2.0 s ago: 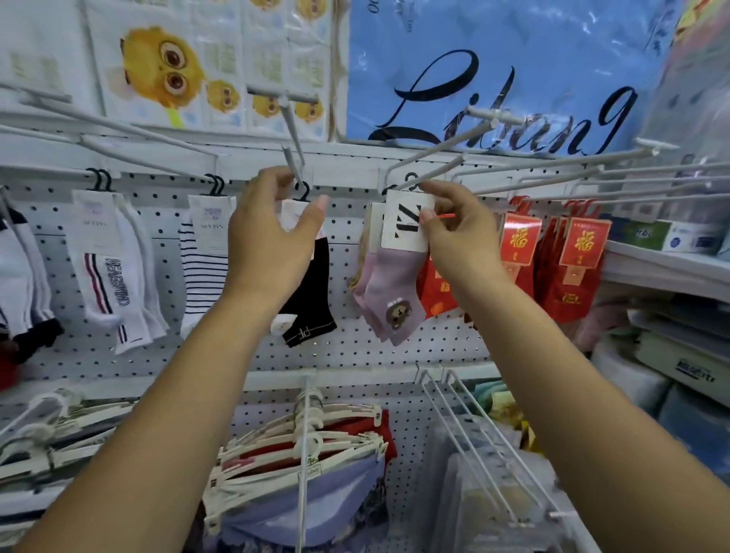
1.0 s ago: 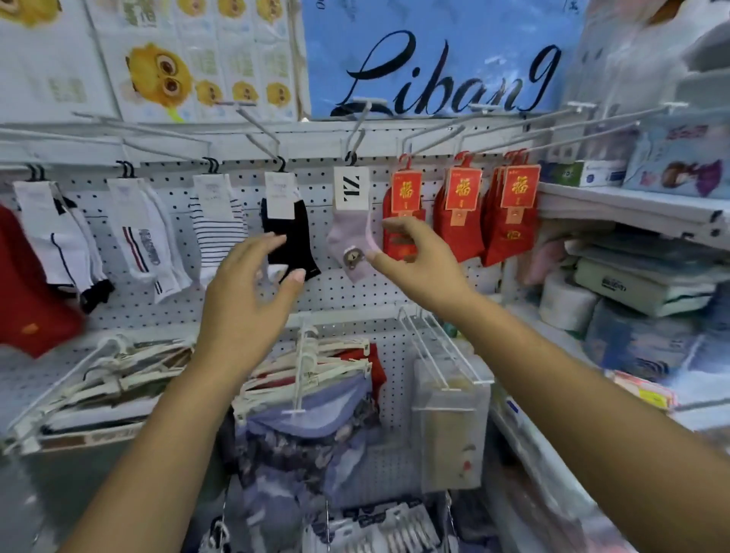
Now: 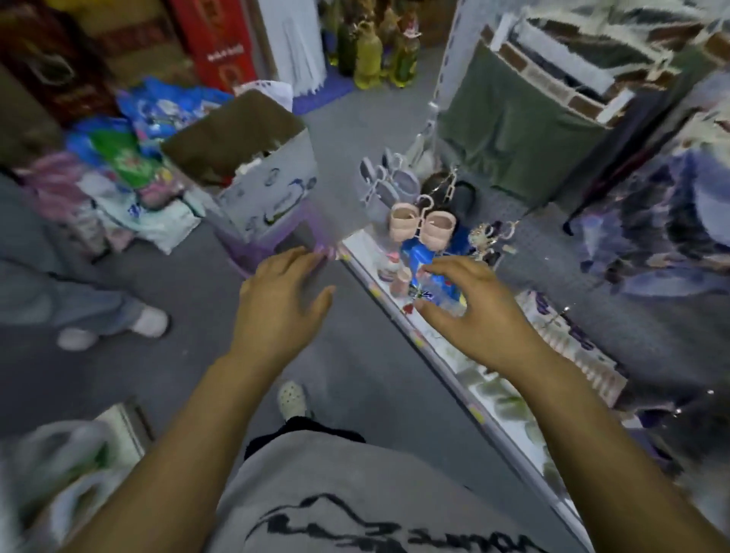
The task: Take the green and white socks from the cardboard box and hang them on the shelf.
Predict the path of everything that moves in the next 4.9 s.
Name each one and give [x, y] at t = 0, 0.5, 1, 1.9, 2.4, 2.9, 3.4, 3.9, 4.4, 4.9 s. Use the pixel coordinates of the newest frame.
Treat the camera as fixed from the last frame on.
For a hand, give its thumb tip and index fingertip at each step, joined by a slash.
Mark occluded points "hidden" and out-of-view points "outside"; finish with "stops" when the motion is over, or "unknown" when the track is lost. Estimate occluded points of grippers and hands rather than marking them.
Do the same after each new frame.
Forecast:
green bear socks with ZA tag: hidden [212, 194] [212, 194] [214, 194] [209, 151] [220, 172] [216, 167] [208, 159] [185, 98] [167, 63]
white socks with black stripe and trim: hidden hidden [281, 162] [281, 162] [281, 162] [281, 162] [279, 162] [269, 154] [227, 115] [216, 80]
left hand: [331, 292]/[316, 256] [149, 203]/[136, 180] [166, 171]/[148, 167] [177, 171]/[177, 166] [181, 146]/[201, 161] [206, 158]/[212, 162] [204, 161]/[209, 160] [196, 153]/[199, 150] [206, 97]/[189, 95] [169, 41]/[178, 46]
right hand: [421, 308]/[426, 276] [239, 204]/[246, 190] [225, 147]/[229, 144] [211, 194]/[215, 194] [209, 147]/[211, 151] [246, 136]/[251, 141] [272, 168]/[280, 161] [260, 135]/[265, 143] [217, 83]/[226, 77] [210, 51]/[206, 53]

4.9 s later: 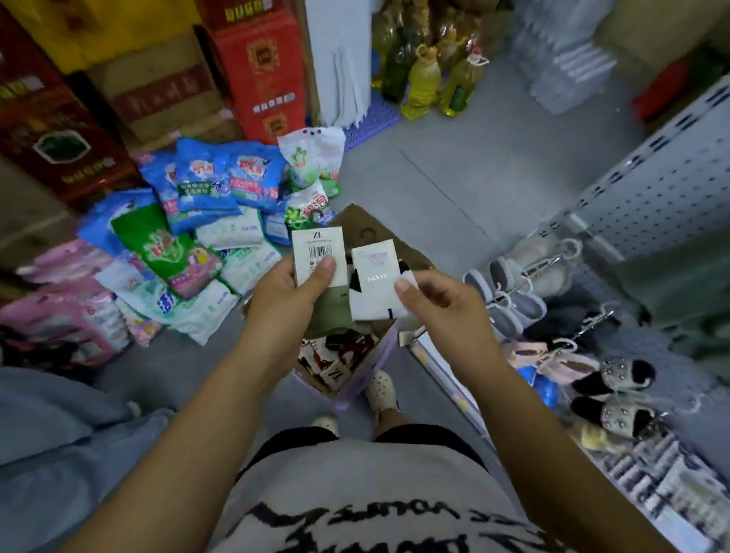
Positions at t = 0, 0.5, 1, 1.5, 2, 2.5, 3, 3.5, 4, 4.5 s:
green bear socks with ZA tag: [326, 294] [479, 417] outside outside hidden hidden hidden hidden hidden hidden
white socks with black stripe and trim: [379, 287] [551, 421] outside outside outside hidden outside outside outside outside
left hand: [329, 260]/[335, 254] [488, 372]/[505, 377] outside outside unknown
right hand: [402, 283]/[393, 282] [591, 455]/[580, 456] outside outside unknown

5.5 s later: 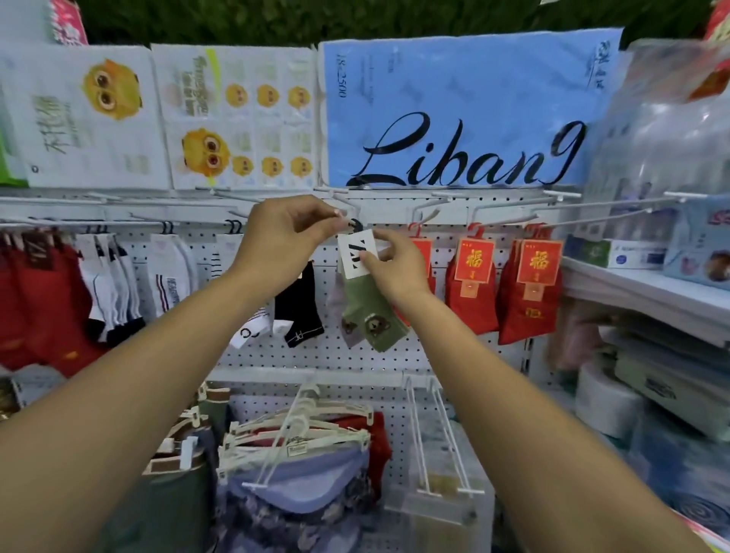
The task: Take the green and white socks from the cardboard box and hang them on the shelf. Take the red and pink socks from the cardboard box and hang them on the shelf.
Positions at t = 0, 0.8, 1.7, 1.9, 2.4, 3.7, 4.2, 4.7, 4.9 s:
green bear socks with ZA tag: [367, 291] [352, 291] stops
left hand: [344, 222]/[345, 220] [329, 259]/[328, 237] outside outside outside outside unknown
right hand: [364, 250]/[371, 231] [378, 298]/[386, 272] outside outside outside outside outside outside outside

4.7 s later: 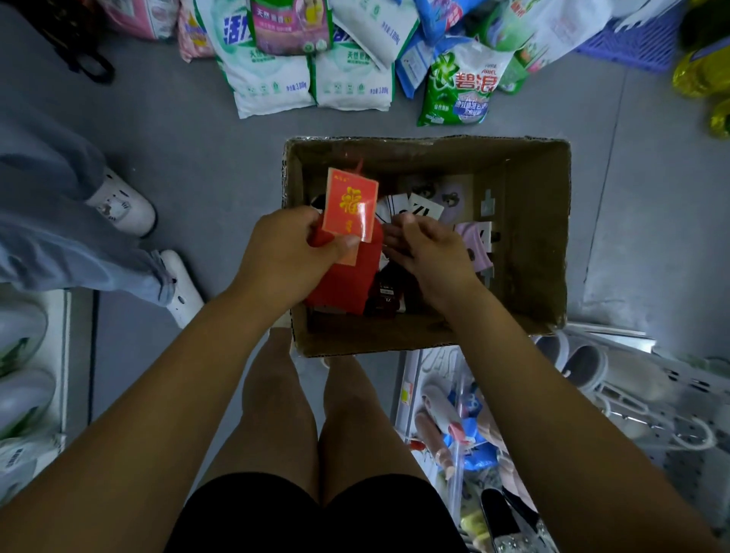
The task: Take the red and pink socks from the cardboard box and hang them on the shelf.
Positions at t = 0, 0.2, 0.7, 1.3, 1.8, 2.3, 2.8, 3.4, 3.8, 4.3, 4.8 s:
red socks with gold-character tag: [346, 245] [349, 239] [354, 239] [353, 238] [375, 238] [546, 465] outside hidden hidden hidden hidden
lilac-pink bear socks with ZA tag: [439, 201] [439, 201] [436, 199] [434, 208] [481, 279] outside outside hidden hidden hidden hidden
left hand: [357, 235]/[341, 235] [359, 227]/[339, 218] [361, 232]/[333, 225] [360, 233]/[335, 231] [380, 240]/[373, 224] outside outside unknown
right hand: [407, 219]/[392, 221] [415, 223]/[419, 224] [413, 210]/[420, 220] [429, 214]/[437, 211] [535, 287]/[533, 300] outside outside unknown

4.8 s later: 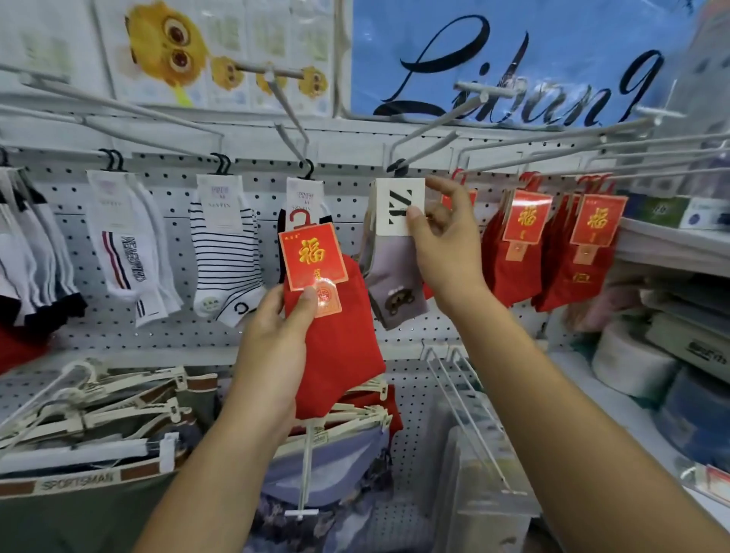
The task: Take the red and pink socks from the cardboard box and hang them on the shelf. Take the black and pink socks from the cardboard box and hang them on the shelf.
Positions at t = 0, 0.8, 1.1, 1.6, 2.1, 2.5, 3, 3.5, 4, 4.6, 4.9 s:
red socks with gold-character tag: [327, 316] [459, 366] [531, 329] [537, 253] [515, 253] [508, 248] [508, 248] hidden hidden hidden hidden
left hand: [310, 281]/[319, 272] [461, 333]/[475, 335] [510, 260]/[493, 238] [531, 190]/[511, 159] [523, 202]/[505, 153] [484, 277]/[470, 219] outside/[140, 499] unknown
right hand: [413, 211]/[425, 183] [491, 311]/[487, 299] [577, 277]/[600, 258] [566, 201]/[577, 174] [539, 214]/[550, 181] [536, 259]/[548, 225] outside/[265, 456] outside unknown

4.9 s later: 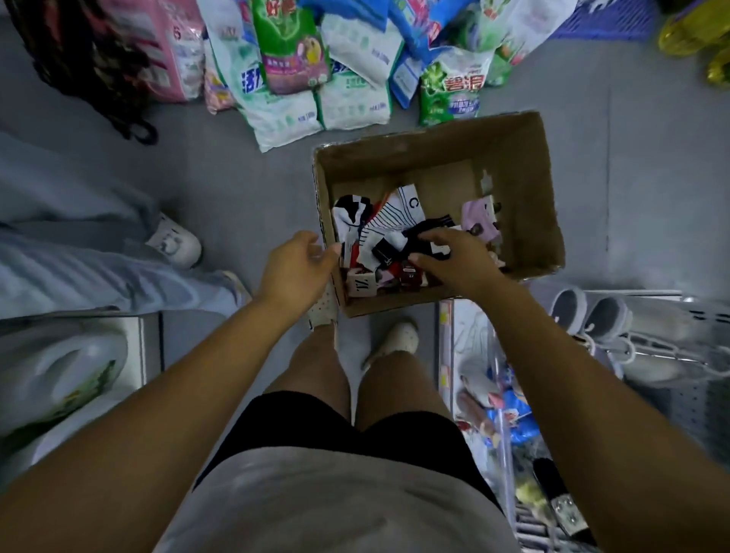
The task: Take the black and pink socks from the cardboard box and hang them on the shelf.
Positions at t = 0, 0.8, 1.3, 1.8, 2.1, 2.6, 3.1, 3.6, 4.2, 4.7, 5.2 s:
black socks with white tag: [424, 237] [412, 225] [402, 221] [383, 242] [384, 246] [384, 247] [386, 235] [397, 212] [509, 339] outside outside
bright pink bear socks with ZA tag: [479, 219] [479, 219] [475, 216] [471, 213] [473, 212] [470, 214] [462, 213] [432, 256] [510, 397] outside outside
left hand: [337, 247]/[319, 243] [324, 229]/[319, 225] [406, 227]/[403, 220] [387, 230]/[382, 218] [387, 232]/[380, 219] [388, 234]/[381, 221] [384, 217]/[383, 211] [440, 232]/[429, 217] [523, 404]/[540, 362] outside outside
right hand: [412, 258]/[419, 239] [420, 213]/[427, 221] [451, 192]/[439, 201] [467, 216]/[490, 209] [463, 215]/[486, 201] [445, 223]/[461, 228] [464, 207]/[460, 212] [447, 273]/[444, 250] [593, 421]/[585, 437] outside outside

